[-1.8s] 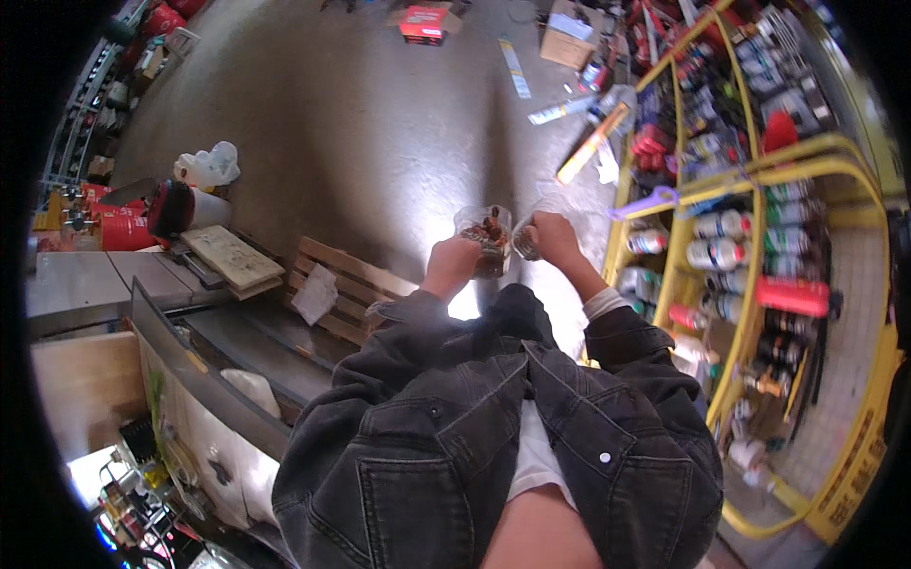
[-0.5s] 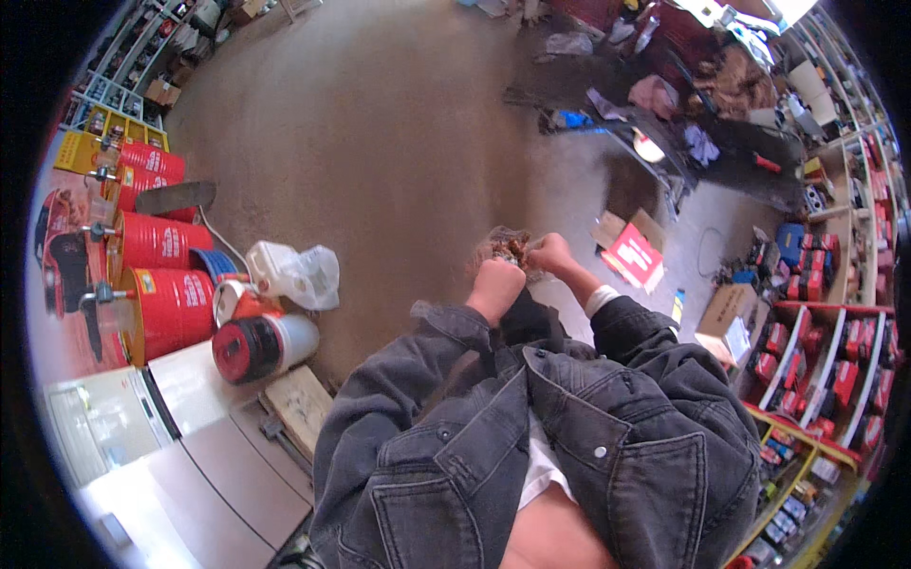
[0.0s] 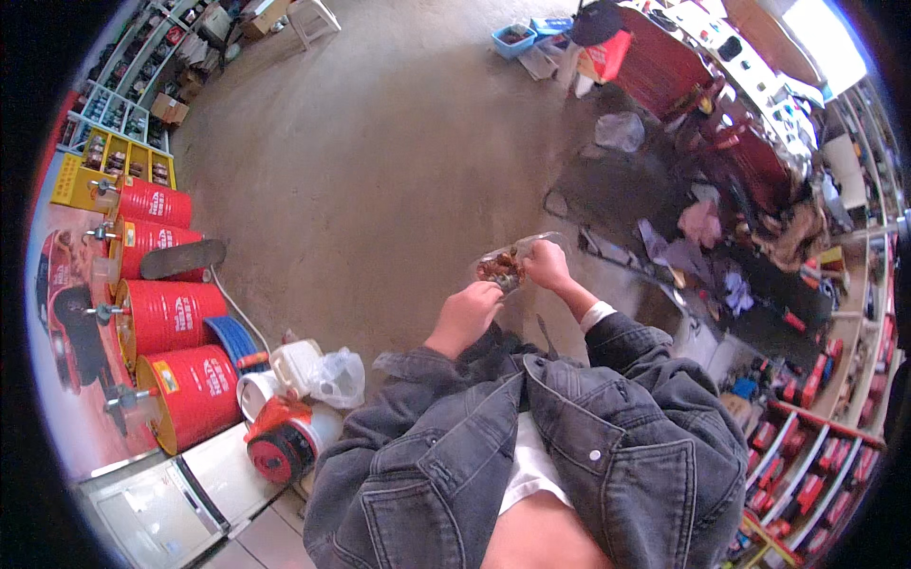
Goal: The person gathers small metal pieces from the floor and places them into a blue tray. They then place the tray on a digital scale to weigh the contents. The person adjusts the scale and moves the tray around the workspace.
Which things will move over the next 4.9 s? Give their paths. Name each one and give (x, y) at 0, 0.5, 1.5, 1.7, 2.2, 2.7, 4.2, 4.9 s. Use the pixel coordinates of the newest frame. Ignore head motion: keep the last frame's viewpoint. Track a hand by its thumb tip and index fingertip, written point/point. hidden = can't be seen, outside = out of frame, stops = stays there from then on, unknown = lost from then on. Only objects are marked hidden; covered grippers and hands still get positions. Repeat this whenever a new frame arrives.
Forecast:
clear plastic container of copper scraps: (500, 269) (494, 73) (488, 12) (498, 23) (500, 27) (498, 37) outside outside
clear ribbed plastic container of small metal pieces: (538, 248) (541, 77) (509, 17) (516, 28) (517, 26) (518, 43) outside outside
light blue plastic tray: (512, 40) (512, 40) (512, 40) (512, 40) (516, 41) (517, 47) outside outside
left hand: (497, 307)/(496, 299) (429, 80)/(431, 79) (457, 28)/(456, 31) (480, 30)/(480, 35) (495, 36)/(494, 44) (500, 37)/(501, 43) outside outside
right hand: (527, 260)/(533, 259) (529, 88)/(534, 91) (501, 23)/(504, 26) (508, 34)/(510, 36) (504, 30)/(513, 33) (537, 51)/(531, 56) outside outside

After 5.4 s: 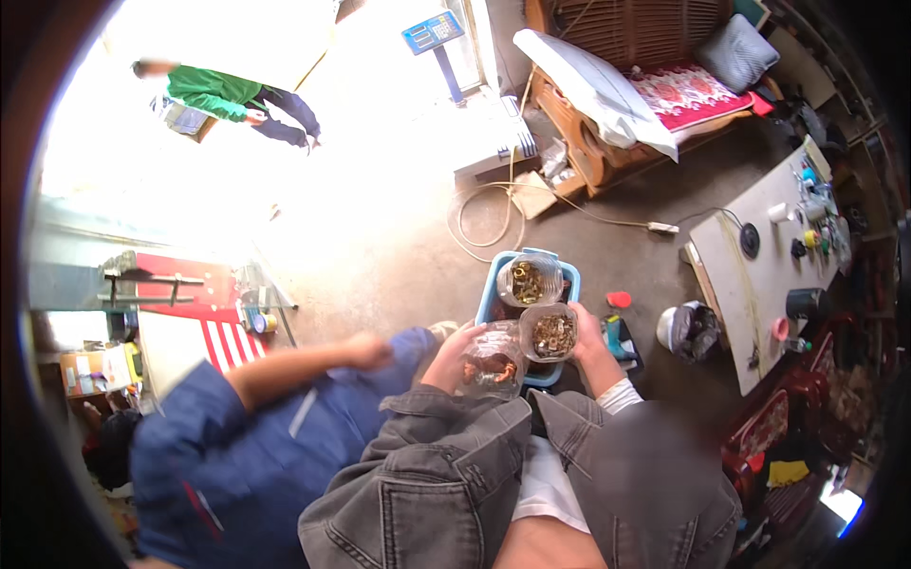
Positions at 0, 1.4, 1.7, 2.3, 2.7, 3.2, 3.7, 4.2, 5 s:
clear plastic container of copper scraps: (492, 361) (400, 185) stops
clear ribbed plastic container of small metal pieces: (549, 333) (414, 169) stops
light blue plastic tray: (528, 313) (407, 175) stops
white parcel with blue and yellow lettering: (487, 139) (487, 139) (487, 139) (475, 145) (461, 97) (513, 188) (572, 208) (554, 147) (563, 142)
left hand: (484, 326)/(491, 323) (393, 194)/(396, 195) (386, 200)/(389, 206) (391, 169)/(392, 168) (423, 137)/(428, 143) (433, 184)/(438, 190) (423, 161)/(425, 167) (433, 165)/(436, 170) (406, 170)/(412, 173)
right hand: (569, 300)/(558, 304) (423, 161)/(423, 168) (430, 164)/(433, 170) (450, 182)/(453, 188) (467, 122)/(465, 131) (519, 205)/(523, 216) (588, 209)/(586, 213) (530, 134)/(523, 142) (461, 27)/(463, 30)

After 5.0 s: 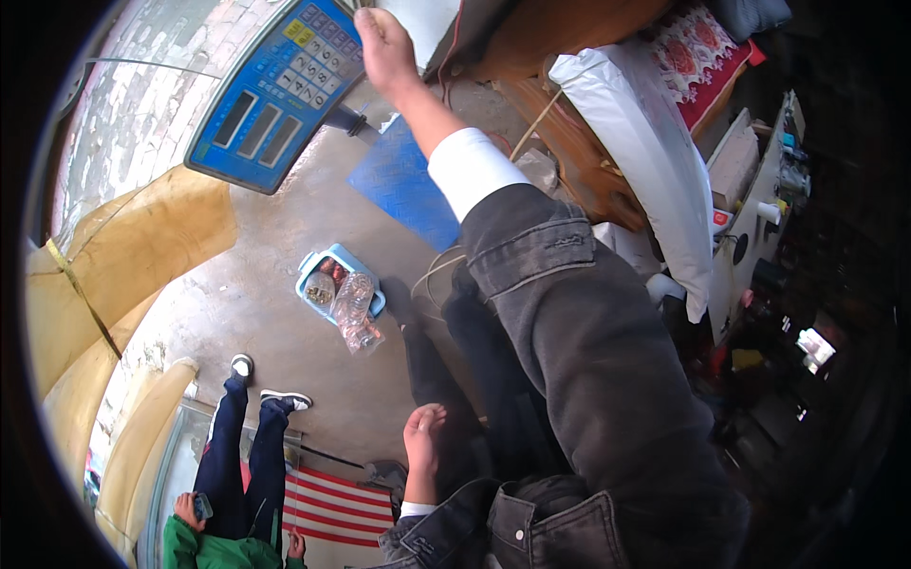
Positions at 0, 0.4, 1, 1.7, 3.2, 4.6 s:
large white mailer bag with shipping label: (648, 156) (648, 156) (648, 156) (662, 164) (778, 255) (622, 245)
left hand: (428, 411)/(437, 407) (426, 413)/(434, 410) (435, 406)/(442, 402) (439, 400)/(445, 399) (652, 264)/(648, 247) (509, 224)/(509, 224)
right hand: (355, 13)/(353, 13) (332, 15)/outside (447, 297)/(447, 291) (684, 253)/(650, 244) (737, 318)/(773, 299) (625, 283)/(647, 268)

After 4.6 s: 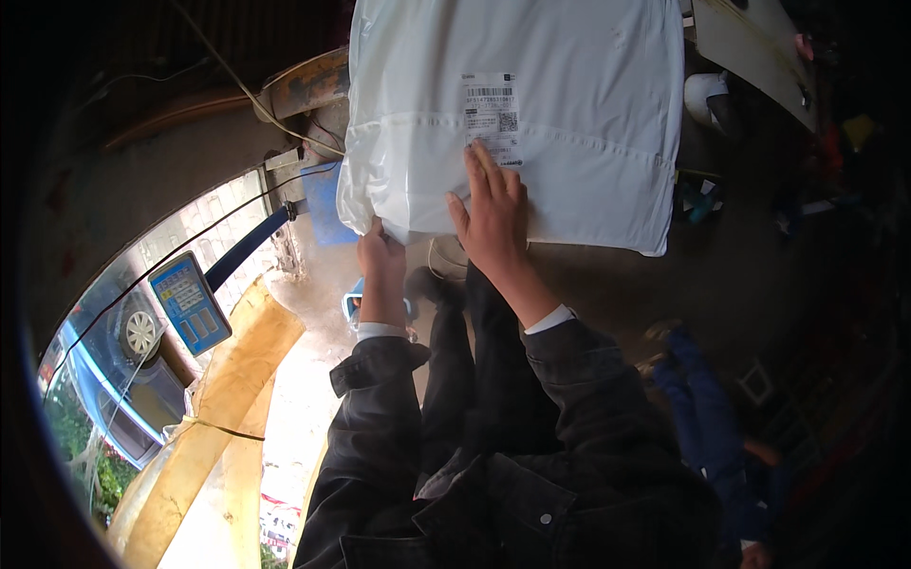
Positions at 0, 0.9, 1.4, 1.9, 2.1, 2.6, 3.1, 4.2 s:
large white mailer bag with shipping label: (512, 114) (512, 122) (515, 123) (513, 120) (514, 118) (513, 97) (437, 78) (303, 95)
left hand: (370, 214)/(380, 207) (366, 212)/(379, 203) (367, 213)/(380, 205) (367, 212)/(380, 202) (367, 212)/(379, 202) (383, 212)/(390, 205) (318, 191)/(321, 171) (416, 374)/(419, 368)
right hand: (454, 199)/(470, 155) (466, 201)/(478, 155) (464, 212)/(479, 165) (459, 181)/(474, 140) (461, 165)/(477, 125) (655, 204)/(680, 205) (721, 147)/(704, 143) (195, 281)/(197, 250)

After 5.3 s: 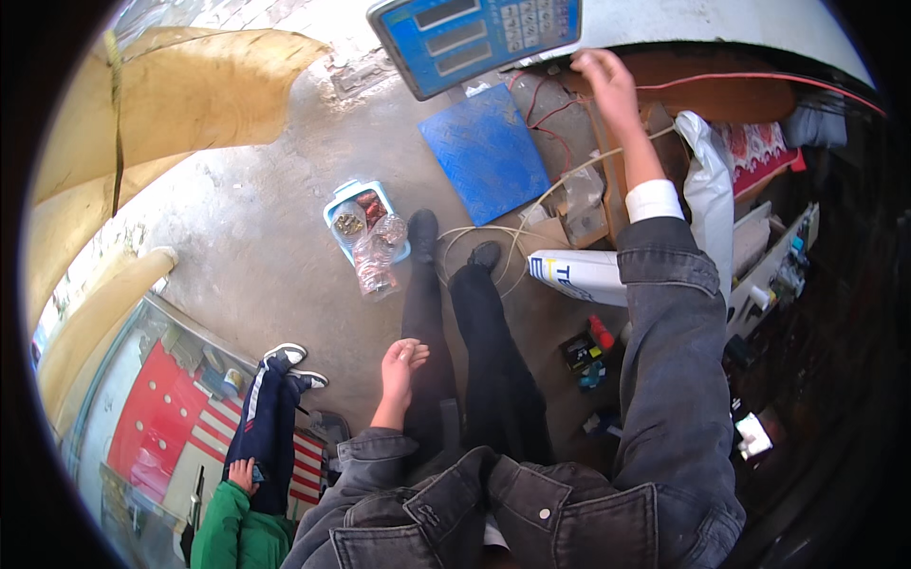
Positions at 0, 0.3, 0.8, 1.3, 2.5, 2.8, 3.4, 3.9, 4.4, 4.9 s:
thin red power cable: (548, 131) (548, 131) (548, 131) (539, 112) (542, 168) (528, 229) (737, 287) (871, 297) (801, 62) hidden
left hand: (409, 343)/(418, 343) (419, 344)/(426, 343) (437, 337)/(444, 337) (454, 318)/(460, 317) (475, 286)/(477, 282) (522, 253)/(512, 225) (714, 328)/(722, 309) unknown
right hand: (585, 60)/(582, 56) (573, 146)/(588, 133) (701, 47)/(679, 42) (544, 131)/(549, 131) (575, 187)/(567, 186) (577, 243)/(571, 249) (747, 318)/(746, 295) (869, 255)/(865, 243) (799, 88)/(794, 84) unknown

